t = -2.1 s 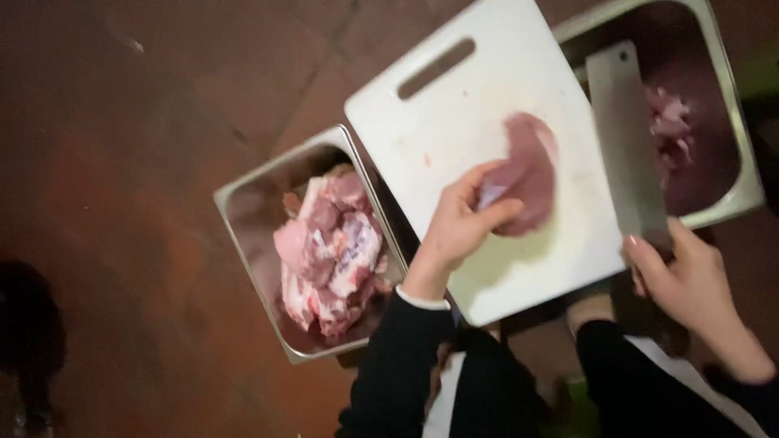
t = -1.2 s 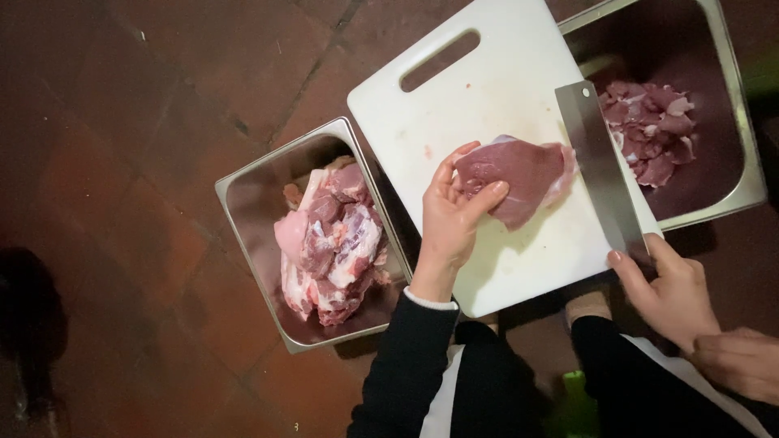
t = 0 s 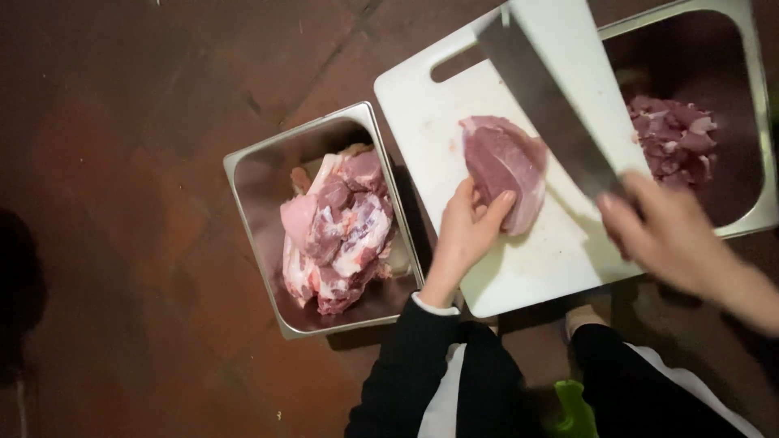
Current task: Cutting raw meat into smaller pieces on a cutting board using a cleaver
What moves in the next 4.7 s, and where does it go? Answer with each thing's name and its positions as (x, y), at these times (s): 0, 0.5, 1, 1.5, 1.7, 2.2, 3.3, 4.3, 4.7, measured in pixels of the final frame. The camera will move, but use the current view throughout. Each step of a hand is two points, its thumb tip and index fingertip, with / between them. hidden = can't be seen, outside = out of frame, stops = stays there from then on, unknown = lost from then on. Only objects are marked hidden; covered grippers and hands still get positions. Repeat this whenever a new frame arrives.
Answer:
steel cleaver: (548, 107) (519, 185) (470, 138) (475, 145) (475, 145) (478, 148) (526, 160) (483, 147) (664, 160)
lean slab of raw meat: (504, 170) (504, 167) (499, 163) (505, 167) (507, 168) (508, 171) (510, 152) (519, 140) (533, 146)
long cut of raw meat: hidden hidden hidden hidden hidden hidden hidden (429, 232) (330, 248)
left hand: (511, 194)/(496, 180) (492, 181)/(467, 146) (493, 179)/(474, 150) (499, 183)/(485, 166) (498, 183)/(483, 165) (499, 185)/(485, 170) (516, 180)/(507, 176) (430, 241)/(433, 232) (509, 179)/(536, 111)
right hand: (603, 207)/(621, 221) (582, 264)/(584, 240) (530, 210)/(538, 208) (526, 230)/(539, 210) (536, 219)/(552, 209) (530, 224)/(537, 179) (578, 231)/(591, 234) (537, 219)/(545, 204) (665, 260)/(675, 281)

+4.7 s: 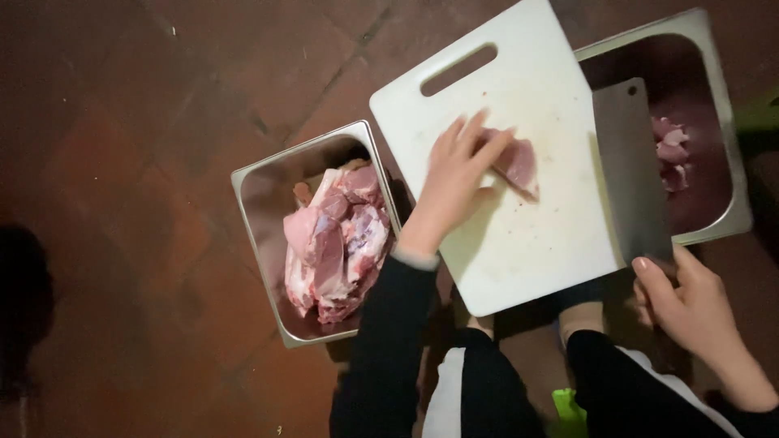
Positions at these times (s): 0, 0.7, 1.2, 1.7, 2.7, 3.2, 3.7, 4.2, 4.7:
steel cleaver: (633, 173) (561, 193) (597, 167) (552, 212) (550, 210) (663, 170) (559, 207) (525, 173) (586, 207)
lean slab of raw meat: (514, 162) (540, 158) (526, 175) (529, 171) (538, 168) (576, 173) (551, 176) (549, 175) (545, 178)
left hand: (493, 191)/(513, 130) (524, 187)/(516, 169) (493, 204)/(506, 178) (499, 204)/(494, 182) (471, 187)/(464, 171) (587, 172)/(581, 153) (558, 199)/(553, 184) (558, 195)/(557, 171) (562, 198)/(544, 179)
right hand: (639, 264)/(650, 284) (639, 260)/(639, 242) (639, 260)/(661, 264) (634, 287)/(645, 267) (613, 269)/(627, 264) (671, 268)/(679, 293) (628, 286)/(640, 275) (600, 247)/(598, 234) (639, 279)/(644, 258)

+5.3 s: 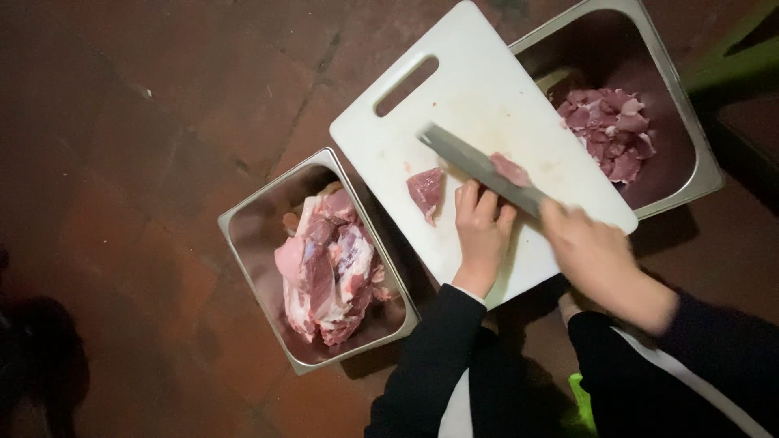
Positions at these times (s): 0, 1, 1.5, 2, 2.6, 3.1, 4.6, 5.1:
steel cleaver: (480, 168) (537, 202) (475, 168) (457, 146) (530, 212) (509, 192) (475, 178) (499, 178)
lean slab of raw meat: (503, 180) (507, 187) (502, 195) (495, 193) (503, 192) (507, 195) (491, 197) (492, 187)
left hand: (507, 199)/(501, 194) (510, 199)/(508, 191) (504, 204)/(504, 203) (511, 197)/(505, 201) (495, 210)/(492, 200) (502, 209)/(500, 206) (496, 209)/(492, 196) (497, 198)/(494, 183)
right hand: (553, 229)/(558, 222) (616, 274)/(626, 265) (560, 222)/(554, 215) (534, 201)/(534, 198) (609, 281)/(621, 273) (592, 260)/(590, 248) (558, 232)/(559, 225) (577, 241)/(574, 232)

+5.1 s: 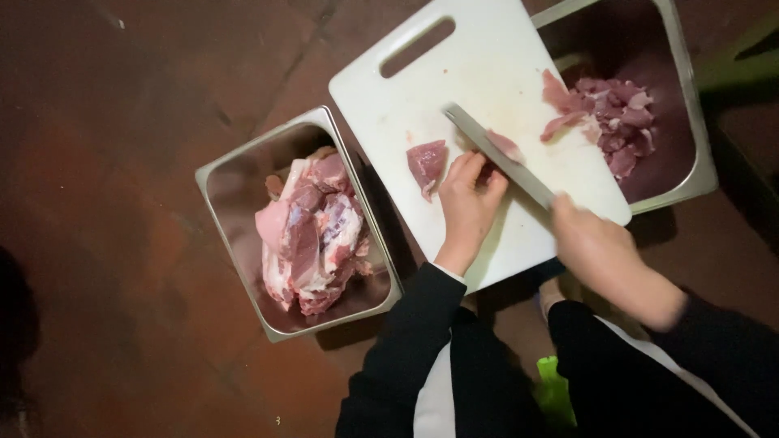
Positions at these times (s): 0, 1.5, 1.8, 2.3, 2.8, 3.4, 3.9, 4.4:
steel cleaver: (499, 156) (462, 130) (592, 144) (532, 183) (505, 163) (474, 131) (501, 149) (510, 135)
right hand: (569, 226)/(566, 218) (528, 197)/(534, 190) (630, 232)/(646, 229) (598, 259)/(609, 249) (573, 230)/(583, 222) (532, 196)/(538, 189) (556, 218)/(563, 214) (562, 214)/(574, 213)

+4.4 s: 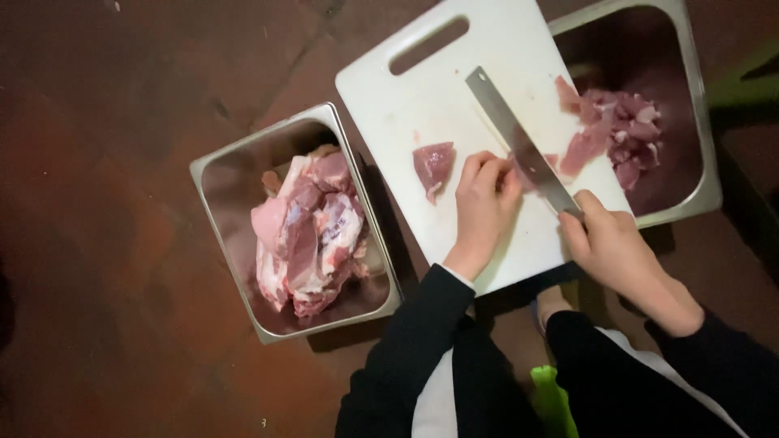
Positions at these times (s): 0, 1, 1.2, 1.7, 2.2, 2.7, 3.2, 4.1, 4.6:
steel cleaver: (520, 141) (518, 180) (515, 181) (475, 140) (479, 138) (656, 110) (593, 142) (644, 124) (573, 158)
lean slab of raw meat: (512, 174) (487, 165) (490, 165) (486, 163) (489, 165) (595, 153) hidden hidden hidden
small triangular piece of raw meat: (433, 167) (433, 167) (433, 167) (433, 167) (433, 167) (433, 167) (454, 159) (536, 179) (509, 178)
left hand: (515, 175)/(515, 169) (493, 165)/(487, 154) (487, 166)/(486, 153) (486, 172)/(479, 161) (492, 170)/(492, 162) (590, 170)/(583, 142) (464, 161)/(464, 165) (551, 201)/(523, 174) (489, 184)/(492, 176)
right hand: (569, 224)/(582, 223) (574, 251)/(586, 249) (566, 251)/(582, 251) (534, 213)/(539, 209) (527, 207)/(534, 205) (664, 211)/(680, 217) (630, 230)/(636, 208) (646, 216)/(655, 243) (626, 252)/(621, 221)

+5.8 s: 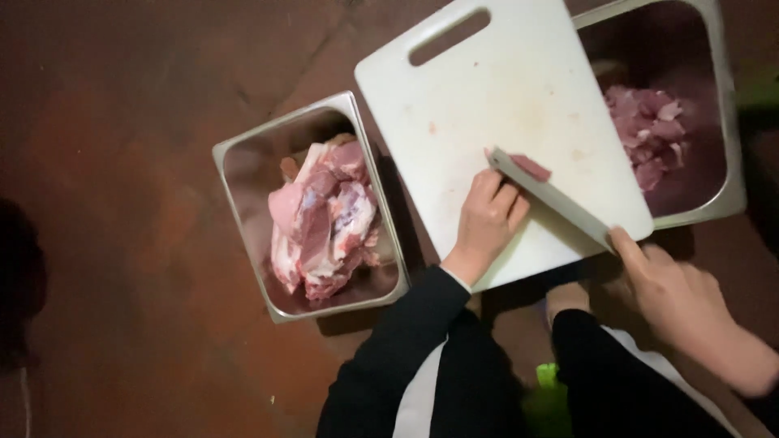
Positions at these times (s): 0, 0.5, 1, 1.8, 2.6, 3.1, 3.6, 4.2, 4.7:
steel cleaver: (550, 197) (534, 175) (531, 143) (489, 161) (571, 197) (536, 202) (477, 148) (493, 146) (535, 200)
small triangular piece of raw meat: (521, 170) (528, 177) (519, 169) (517, 175) (517, 171) (514, 170) (504, 168) (515, 173) (508, 175)
left hand: (523, 189)/(514, 195) (525, 187)/(523, 179) (527, 187)/(522, 179) (518, 194)/(517, 183) (527, 183)/(524, 177) (500, 192)/(505, 180) (513, 182)/(513, 170) (520, 181)/(515, 173) (503, 192)/(504, 187)
right hand: (611, 292)/(614, 234) (606, 250)/(600, 227) (595, 212)/(591, 200) (576, 229)/(566, 195) (648, 267)/(634, 225) (619, 286)/(617, 240) (562, 214)/(540, 171) (556, 201)/(563, 198) (610, 294)/(624, 264)

